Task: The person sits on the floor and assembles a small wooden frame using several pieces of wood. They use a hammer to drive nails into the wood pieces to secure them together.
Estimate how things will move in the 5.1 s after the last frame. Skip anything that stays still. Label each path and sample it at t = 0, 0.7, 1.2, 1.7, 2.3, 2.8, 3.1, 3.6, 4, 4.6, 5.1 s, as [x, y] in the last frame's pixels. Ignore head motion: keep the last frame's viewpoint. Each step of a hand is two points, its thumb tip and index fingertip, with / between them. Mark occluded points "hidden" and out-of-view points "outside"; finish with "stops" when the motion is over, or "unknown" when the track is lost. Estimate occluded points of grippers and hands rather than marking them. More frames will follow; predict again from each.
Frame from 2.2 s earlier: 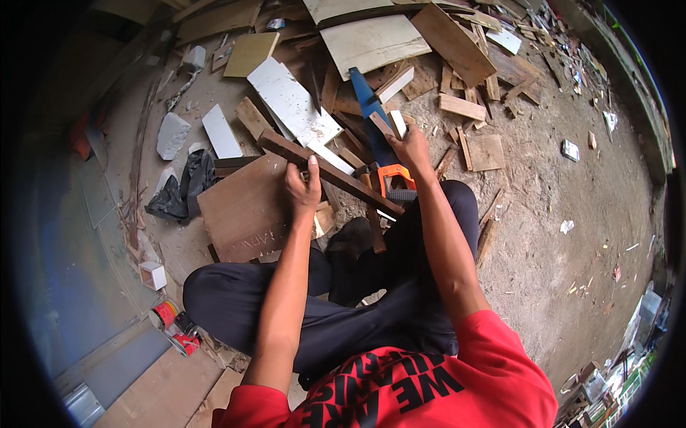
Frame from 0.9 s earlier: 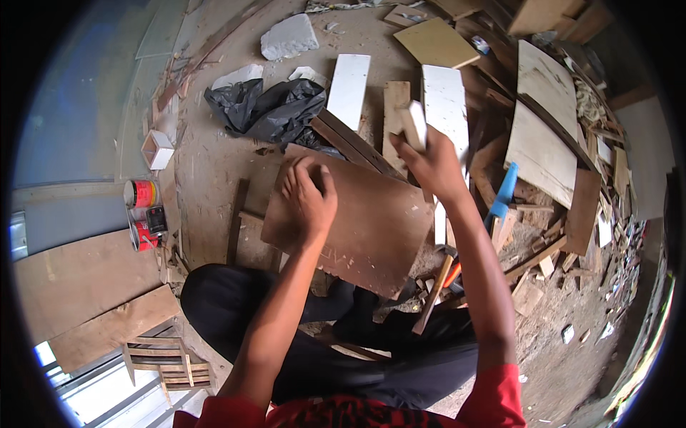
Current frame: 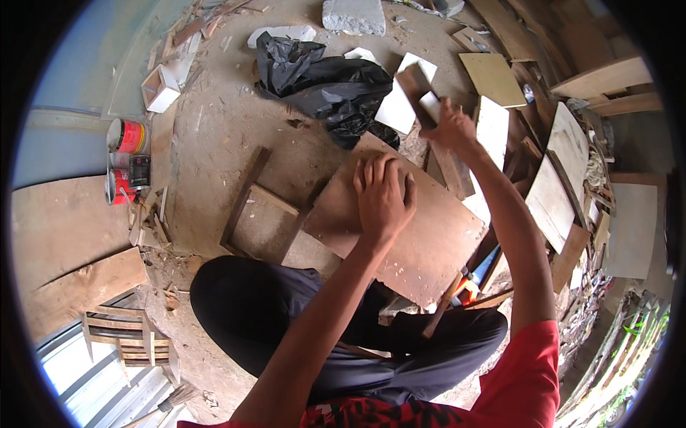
long dark brown wooden stick: [442, 131] outside outside outside outside outside [386, 259] [515, 424] [498, 422] [479, 393] [441, 299]
long light brown wooden stick: [434, 144] [402, 307] [399, 363] [364, 396] outside [360, 390] [352, 399] [327, 351] [332, 351] [350, 352] [348, 242]
short white-faced wood piece: [432, 107] [426, 259] [443, 261] [447, 220] [470, 356] [490, 302] [484, 316] [428, 258] [431, 259] [477, 207] [426, 171]
left hand: [409, 175]/[398, 164] [442, 238]/[454, 207] [454, 286]/[447, 229] [364, 343]/[389, 251] [431, 382]/[446, 330] [388, 323]/[389, 269] [385, 337]/[383, 286] [291, 291]/[301, 240] [294, 290]/[302, 242] [364, 242]/[364, 220] [391, 148]/[379, 165]
right hand: [423, 136]/[446, 100] [389, 289]/[447, 229] [418, 272]/[458, 238] [416, 246]/[454, 219] [434, 378]/[482, 335] [520, 347]/[541, 355] [372, 239]/[408, 220] [510, 287]/[531, 262] [485, 278]/[517, 259] [477, 263]/[512, 231] [444, 219]/[456, 218]

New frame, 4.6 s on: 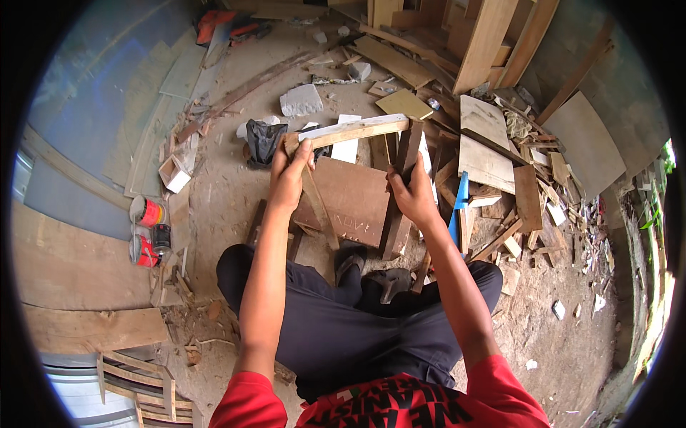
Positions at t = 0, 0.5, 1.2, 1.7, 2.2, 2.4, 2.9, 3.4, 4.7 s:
long dark brown wooden stick: [401, 190] [397, 225] [392, 232] [386, 233] [397, 228] stops
long light brown wooden stick: [313, 193] [325, 223] [324, 234] stops
short white-faced wood piece: [354, 131] [362, 167] [360, 173] stops
left hand: [304, 140]/[306, 144] [336, 161]/[333, 174] [330, 175]/[319, 168] [332, 184]/[320, 168] [333, 181]/[324, 164] [336, 179]/[330, 164] [336, 180]/[334, 168] [334, 181]/[333, 169] [332, 184]/[322, 167]
right hand: [391, 174]/[406, 152] [388, 193]/[400, 193] [390, 200]/[405, 180] [382, 202]/[402, 180] [389, 201]/[404, 177] [385, 193]/[403, 173] [381, 180]/[388, 166] [382, 180]/[387, 168] [385, 185]/[401, 166]

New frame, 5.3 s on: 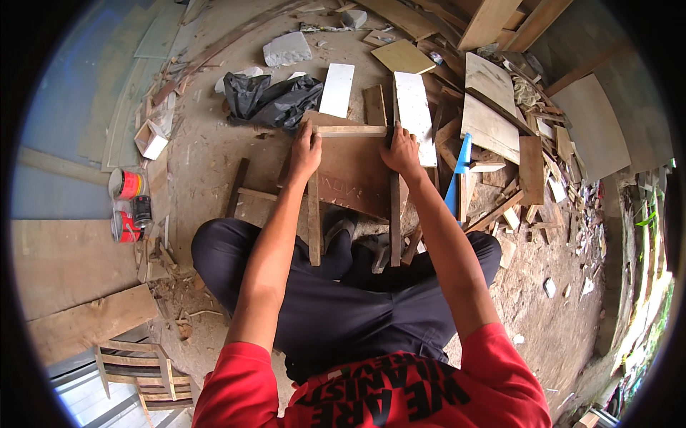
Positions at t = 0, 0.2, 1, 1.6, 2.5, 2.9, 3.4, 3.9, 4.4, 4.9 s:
short white-faced wood piece: hidden hidden [417, 181] [423, 126] [352, 173] [358, 171] [367, 170] [361, 161] [363, 149] [449, 185]
short brown plywood strip: [463, 197] [463, 197] [463, 197] [463, 197] [463, 197] [463, 197] [463, 197] [463, 197] [457, 190] [483, 198]
left hand: [318, 133]/[310, 120] [320, 134]/[309, 119] [309, 128]/[296, 116] [311, 133]/[305, 125] [318, 130]/[313, 121] [316, 131]/[309, 122] [346, 164]/[339, 137] [344, 164]/[347, 152] [351, 158]/[349, 145] [423, 156]/[421, 134]
right hand: [382, 146]/[399, 120] [381, 145]/[399, 121] [413, 179]/[426, 177] [421, 153]/[426, 140] [381, 157]/[376, 153] [380, 192]/[408, 162] [376, 196]/[407, 171] [405, 191]/[425, 181] [450, 203]/[457, 203] [478, 206]/[471, 196]

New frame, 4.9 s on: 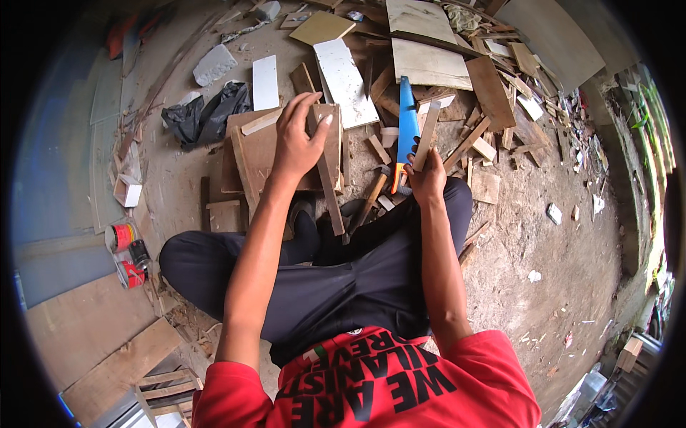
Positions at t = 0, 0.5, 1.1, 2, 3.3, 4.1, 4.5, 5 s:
long dark brown wooden stick: [327, 177] [327, 177] [326, 166] [328, 164] stops
long light brown wooden stick: [245, 177] [245, 177] [255, 191] stops
short white-faced wood piece: [379, 134] [464, 144] stops
short brown plywood strip: [426, 136] [284, 154] [277, 167] [281, 165] stops
left hand: [325, 117]/[315, 96] [233, 157]/[231, 154] [255, 166]/[246, 161] [262, 167]/[246, 159] [252, 169]/[247, 163] stops
right hand: [427, 145]/[417, 138] [317, 159]/[314, 143] [309, 160]/[305, 131] [312, 152]/[330, 140] [325, 165]/[330, 140] [328, 170]/[332, 135] stops

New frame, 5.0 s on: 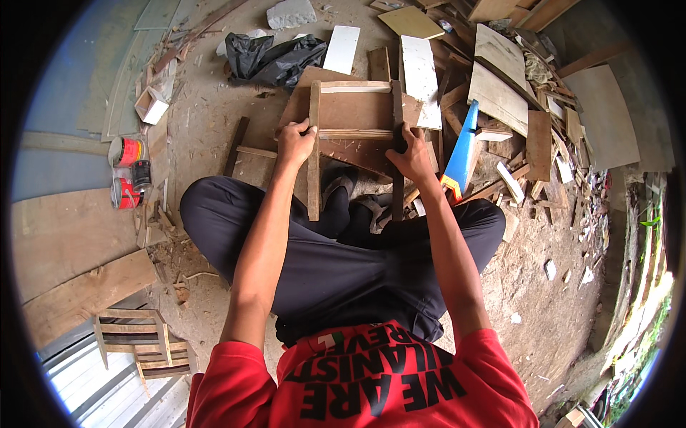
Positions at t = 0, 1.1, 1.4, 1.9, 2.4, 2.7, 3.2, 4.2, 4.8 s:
left hand: [316, 127]/[308, 119] [326, 140]/[322, 128] [325, 140]/[322, 121] [323, 141]/[310, 117] [321, 143]/[308, 116] [322, 142]/[308, 116] [314, 129]/[309, 116] [314, 139]/[310, 129] [313, 135]/[308, 126]
right hand: [389, 153]/[405, 122] [387, 141]/[390, 125] [387, 143]/[391, 121] [392, 147]/[406, 116] stops

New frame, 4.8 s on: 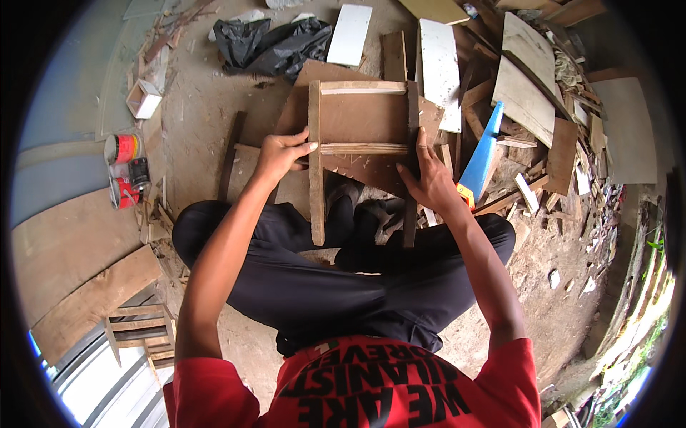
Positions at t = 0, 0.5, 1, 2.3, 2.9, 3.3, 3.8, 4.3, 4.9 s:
long dark brown wooden stick: [413, 163] [411, 158] [408, 147] [410, 156] [410, 162] [427, 167] [425, 191] [425, 191] hidden
long light brown wooden stick: [315, 162] [316, 153] [313, 155] [316, 154] [317, 163] [317, 159] [310, 159] [321, 140] [331, 139]
short white-faced wood piece: [363, 88] [363, 88] [363, 88] [364, 83] [363, 90] [362, 85] [350, 86] [474, 157] [420, 152]
short brown plywood strip: [364, 149] [363, 142] [349, 140] hidden hidden hidden hidden hidden hidden
left hand: [314, 144]/[308, 130] [319, 127]/[303, 116] [321, 127]/[304, 109] [314, 91]/[302, 83] [328, 102]/[309, 89] [323, 98]/[305, 85] [323, 102]/[310, 82] [390, 126]/[392, 102] [392, 132]/[392, 108]
right hand: [401, 168]/[424, 129] [390, 155]/[430, 127] [371, 145]/[371, 123] [408, 95]/[424, 86] [403, 103]/[417, 92] [455, 111]/[457, 112] [376, 99]/[386, 73] [465, 164]/[472, 168] [414, 176]/[430, 170]

